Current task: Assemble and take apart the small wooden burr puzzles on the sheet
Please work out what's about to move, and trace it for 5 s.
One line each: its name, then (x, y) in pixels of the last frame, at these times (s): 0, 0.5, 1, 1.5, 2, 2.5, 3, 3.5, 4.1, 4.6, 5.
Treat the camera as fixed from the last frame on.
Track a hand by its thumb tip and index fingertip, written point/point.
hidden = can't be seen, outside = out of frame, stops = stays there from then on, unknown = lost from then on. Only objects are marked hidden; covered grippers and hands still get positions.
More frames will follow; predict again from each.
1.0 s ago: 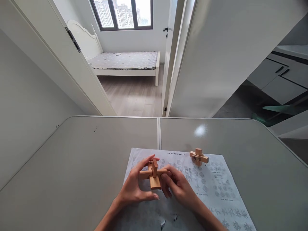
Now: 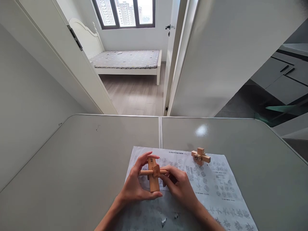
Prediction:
flat notched wooden puzzle slat: (154, 175) (154, 179) (152, 176) (159, 179) (160, 180) (142, 160) (141, 152) stops
flat cross-notched wooden puzzle slat: (151, 172) (160, 170) (156, 170) (156, 166) (164, 159) (165, 157) (162, 161) (158, 166) (158, 171) (159, 168) (159, 167)
flat wooden slat with closed slot: (156, 171) (156, 168) (157, 173) (158, 163) (166, 159) (166, 158) (164, 161) (159, 166) (161, 167) (162, 165) (160, 164)
left hand: (163, 195)/(153, 153) (159, 182)/(160, 159) (166, 197)/(156, 156) (162, 182)/(162, 175) (160, 179)/(162, 178) (142, 157)/(140, 150) (141, 157)/(142, 148) (145, 162)/(148, 160) (152, 169)/(154, 170) (153, 170)/(155, 167) (155, 174)/(155, 164)
right hand: (159, 175)/(156, 177) (163, 171)/(164, 179) (163, 172)/(165, 185) (166, 167)/(168, 180) (175, 159)/(172, 171) (176, 158)/(174, 170) (174, 160)/(172, 172) (169, 165)/(167, 177) (159, 179)/(162, 155) (165, 173)/(164, 157) (166, 170)/(164, 158)

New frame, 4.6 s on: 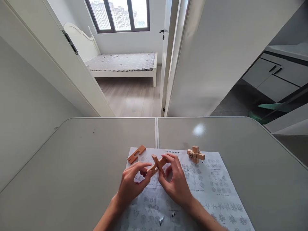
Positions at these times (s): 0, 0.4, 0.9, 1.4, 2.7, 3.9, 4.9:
flat cross-notched wooden puzzle slat: (155, 167) (155, 167) (154, 167) (156, 170) (150, 162) (145, 155) (142, 152)
flat wooden slat with closed slot: (158, 165) (157, 164) (156, 161) (160, 159) (164, 156) (153, 162) (147, 156)
left hand: (149, 170)/(151, 167) (151, 173)/(151, 164) (150, 172)/(148, 165) (152, 175)/(151, 172) (147, 169)/(145, 170) (142, 165)/(143, 165) (142, 162)/(144, 160)
right hand: (162, 173)/(160, 157) (162, 170)/(159, 158) (163, 167)/(160, 158) (167, 165)/(164, 159) (168, 160)/(167, 159) (160, 170)/(157, 165) (159, 172)/(155, 171)

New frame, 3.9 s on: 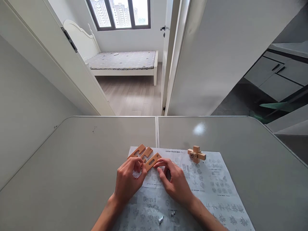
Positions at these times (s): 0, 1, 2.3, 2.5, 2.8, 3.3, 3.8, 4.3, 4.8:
flat wooden slat with closed slot: (153, 162) (147, 156) stops
light wooden block burr puzzle: (196, 154) (196, 154) (174, 186) (171, 195) (168, 190) (170, 195) (174, 196) (173, 194) (172, 188)
left hand: (142, 165)/(142, 165) (142, 161)/(144, 160) (165, 196)/(166, 171) (169, 212)/(172, 178) (170, 208)/(166, 173) (174, 216)/(170, 180) (183, 218)/(174, 181) (180, 215)/(174, 180) (166, 197)/(172, 176)
right hand: (160, 170)/(157, 165) (159, 172)/(155, 171) (191, 191)/(185, 196) (188, 195)/(184, 202) (179, 195)/(168, 190) (170, 205)/(159, 206) (173, 200)/(171, 199) (170, 201)/(174, 183) (167, 198)/(168, 176)

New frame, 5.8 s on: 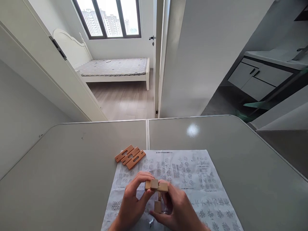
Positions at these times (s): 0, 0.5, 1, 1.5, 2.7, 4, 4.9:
light wooden block burr puzzle: (157, 188) (153, 186) (160, 180) (161, 187) (158, 191) (114, 183) (113, 178)
left hand: (153, 187)/(154, 185) (148, 179)/(152, 182) (155, 187)/(161, 177) (153, 189)/(156, 175) (149, 202)/(155, 181) (121, 186)/(114, 173) (91, 181)/(79, 197)
right hand: (151, 208)/(157, 187) (152, 207)/(158, 183) (164, 188)/(162, 190) (161, 200)/(167, 203) (168, 192)/(169, 196) (164, 188)/(164, 195) (165, 188)/(169, 200)

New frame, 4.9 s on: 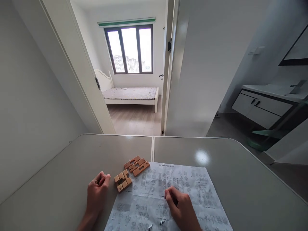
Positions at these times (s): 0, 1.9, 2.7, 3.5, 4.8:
flat notched wooden puzzle slat: (132, 162) (132, 162) (136, 161) (161, 179) (164, 176)
flat cross-notched wooden puzzle slat: (137, 166) (137, 166) (138, 165) (166, 186) (170, 188)
flat wooden slat with closed slot: (141, 169) (141, 169) (142, 169) (171, 195) (176, 195)
left hand: (110, 175)/(100, 186) (115, 172)/(104, 185) (139, 173)/(135, 161) (161, 186)/(161, 176) (165, 189)/(165, 188)
right hand: (166, 191)/(169, 205) (171, 191)/(181, 203) (171, 191)/(181, 203) (174, 188)/(175, 187) (170, 199)/(176, 199)

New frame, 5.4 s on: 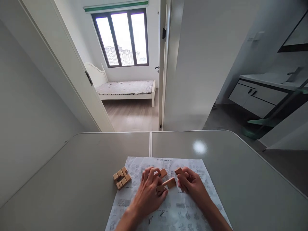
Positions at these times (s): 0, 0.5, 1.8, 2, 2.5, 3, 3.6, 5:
flat cross-notched wooden puzzle slat: (166, 185) (165, 180) (170, 179) (170, 178) (168, 177) (168, 171) (167, 172) (150, 166)
flat wooden slat with closed slot: (180, 176) (181, 170) (175, 169) (175, 171) (171, 175) (165, 174) (163, 175) (150, 164)
left hand: (162, 190)/(163, 187) (163, 182)/(163, 188) (168, 182)/(169, 189) (168, 183)/(169, 190) (168, 182)/(169, 190) (165, 179)/(167, 187) (167, 181)/(168, 187) (151, 170)/(151, 178)
right hand: (178, 174)/(180, 180) (184, 166)/(174, 166) (180, 173)/(172, 163) (178, 177)/(171, 163) (172, 183)/(166, 167) (172, 183)/(165, 169) (174, 182)/(165, 171) (166, 185)/(159, 172)

